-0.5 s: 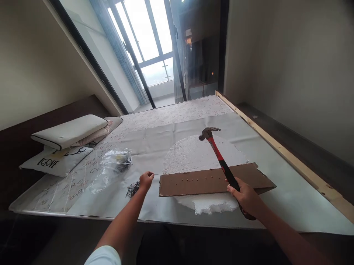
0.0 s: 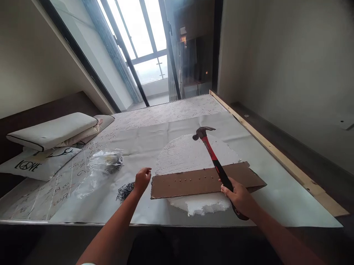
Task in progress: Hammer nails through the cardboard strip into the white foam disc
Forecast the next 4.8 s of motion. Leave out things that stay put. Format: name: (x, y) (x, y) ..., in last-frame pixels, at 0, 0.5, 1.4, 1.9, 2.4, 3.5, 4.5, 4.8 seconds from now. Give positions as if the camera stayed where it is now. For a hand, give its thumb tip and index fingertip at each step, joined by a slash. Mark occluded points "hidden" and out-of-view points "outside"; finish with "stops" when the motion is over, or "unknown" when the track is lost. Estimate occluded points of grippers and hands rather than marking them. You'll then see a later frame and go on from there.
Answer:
thin metal nail: hidden hidden hidden (170, 171) (147, 183) hidden hidden hidden
left hand: (151, 174)/(154, 173) (174, 180)/(176, 185) (179, 181)/(179, 180) (166, 166)/(163, 169) (144, 186)/(146, 186) (184, 177)/(186, 178) (182, 179)/(184, 182) (182, 182)/(184, 183)

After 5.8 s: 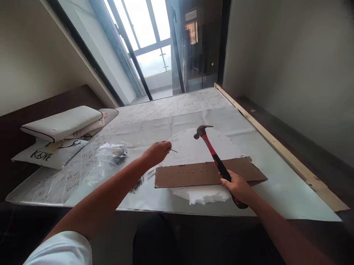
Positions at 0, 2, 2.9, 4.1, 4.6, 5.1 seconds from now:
red and black claw hammer: (216, 158) (202, 145) stops
thin metal nail: (174, 151) (149, 172) stops
thin metal nail: hidden hidden (174, 172) (151, 175) hidden hidden
left hand: (166, 152)/(167, 154) (186, 188)/(189, 184) (173, 174)/(176, 173) (150, 177)/(154, 176) (192, 175)/(191, 173) (193, 176)/(192, 175)
right hand: (221, 177)/(218, 175) (191, 177)/(193, 174) (179, 170)/(179, 171) (202, 174)/(204, 173) unknown

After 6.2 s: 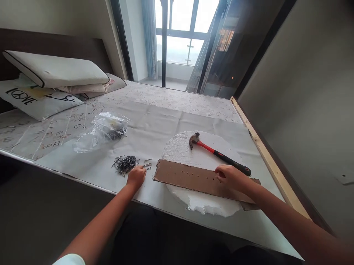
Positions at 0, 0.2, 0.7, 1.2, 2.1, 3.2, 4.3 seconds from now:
thin metal nail: hidden hidden hidden hidden (177, 165) (155, 158) hidden
left hand: (146, 172)/(146, 175) (150, 170)/(150, 173) (184, 172)/(188, 174) (205, 180)/(204, 179) (177, 166)/(178, 168) (157, 161)/(160, 158) (215, 178)/(215, 177)
right hand: (218, 176)/(217, 178) (220, 175)/(219, 178) (213, 179)/(214, 177) (209, 178)/(208, 175) (217, 171)/(215, 173) (219, 181)/(219, 178) (224, 176)/(226, 173)

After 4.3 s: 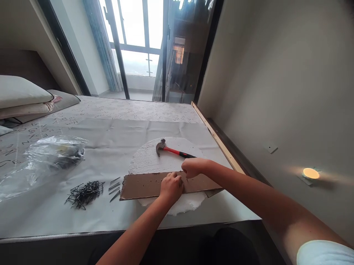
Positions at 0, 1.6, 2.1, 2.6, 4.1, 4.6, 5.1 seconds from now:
red and black claw hammer: (181, 154) (181, 154) (181, 154) (181, 154) (180, 154) (200, 185) (210, 192)
thin metal nail: hidden hidden hidden hidden (111, 195) (142, 182) (147, 182)
left hand: (181, 183)/(182, 182) (115, 191)/(119, 185) (183, 184)/(184, 187) (182, 179)/(183, 182) (114, 197)/(118, 197) (142, 182)/(144, 183) (148, 180)/(150, 180)

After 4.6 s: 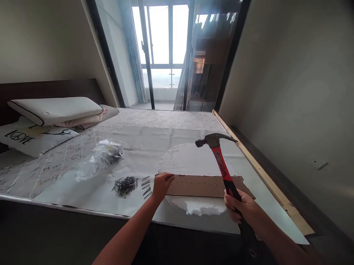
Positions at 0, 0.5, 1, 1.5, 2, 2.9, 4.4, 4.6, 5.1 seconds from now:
red and black claw hammer: (227, 180) (237, 189) (228, 193) (202, 196) (206, 198) (199, 202) (220, 209) (229, 212) (225, 210)
thin metal nail: hidden hidden hidden hidden hidden hidden hidden (141, 185) (183, 177)
left hand: (173, 177)/(174, 178) (177, 176)/(178, 177) (178, 179)/(180, 181) (178, 181)/(179, 182) (178, 180)/(179, 182) (177, 183)/(177, 186) (149, 195)/(150, 198) (141, 186)/(142, 188) (182, 179)/(184, 179)
right hand: (225, 193)/(228, 200) (233, 205)/(237, 213) (225, 206)/(231, 217) (207, 210)/(212, 218) (210, 213)/(216, 220) (203, 217)/(207, 225) (222, 225)/(229, 237) (229, 225)/(235, 240) (225, 226)/(231, 239)

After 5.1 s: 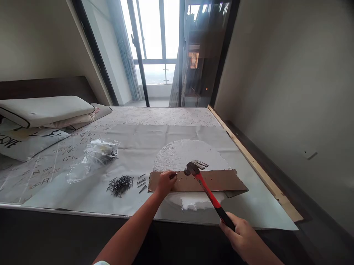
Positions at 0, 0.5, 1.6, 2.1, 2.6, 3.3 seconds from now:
red and black claw hammer: (216, 205) (212, 203) (202, 193) (199, 202) (202, 199) (201, 207)
left hand: (176, 176)/(178, 176) (176, 176)/(179, 176) (176, 178)/(178, 180) (175, 180)/(177, 183) (161, 178)/(167, 175) (142, 193)/(145, 194)
right hand: (217, 220)/(223, 232) (213, 219)/(220, 228) (204, 210)/(209, 217) (206, 215)/(210, 221) (206, 214)/(208, 221) (211, 230)/(207, 215)

